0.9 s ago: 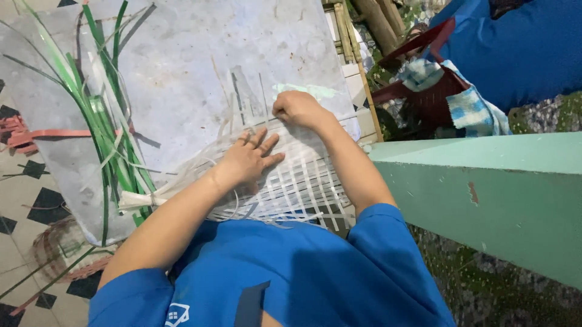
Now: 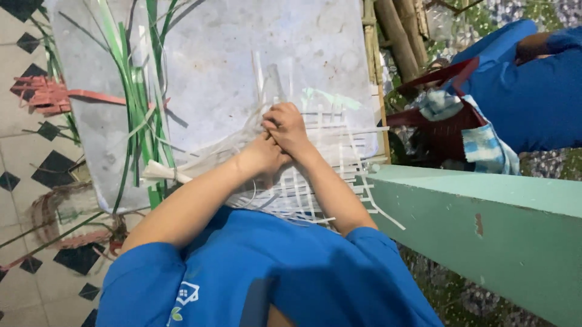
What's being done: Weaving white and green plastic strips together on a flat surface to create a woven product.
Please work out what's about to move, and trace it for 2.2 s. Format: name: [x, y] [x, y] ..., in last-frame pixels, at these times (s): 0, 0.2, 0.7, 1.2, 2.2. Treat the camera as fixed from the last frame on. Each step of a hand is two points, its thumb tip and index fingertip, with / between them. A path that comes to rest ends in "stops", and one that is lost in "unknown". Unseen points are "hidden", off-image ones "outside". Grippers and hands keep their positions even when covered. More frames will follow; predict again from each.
white plastic strip weaving: [296, 163] [293, 163] [281, 163] stops
left hand: [280, 169]/[290, 164] [283, 160]/[284, 160] [242, 129]/[237, 118] [239, 130]/[244, 120] [240, 129]/[241, 126]

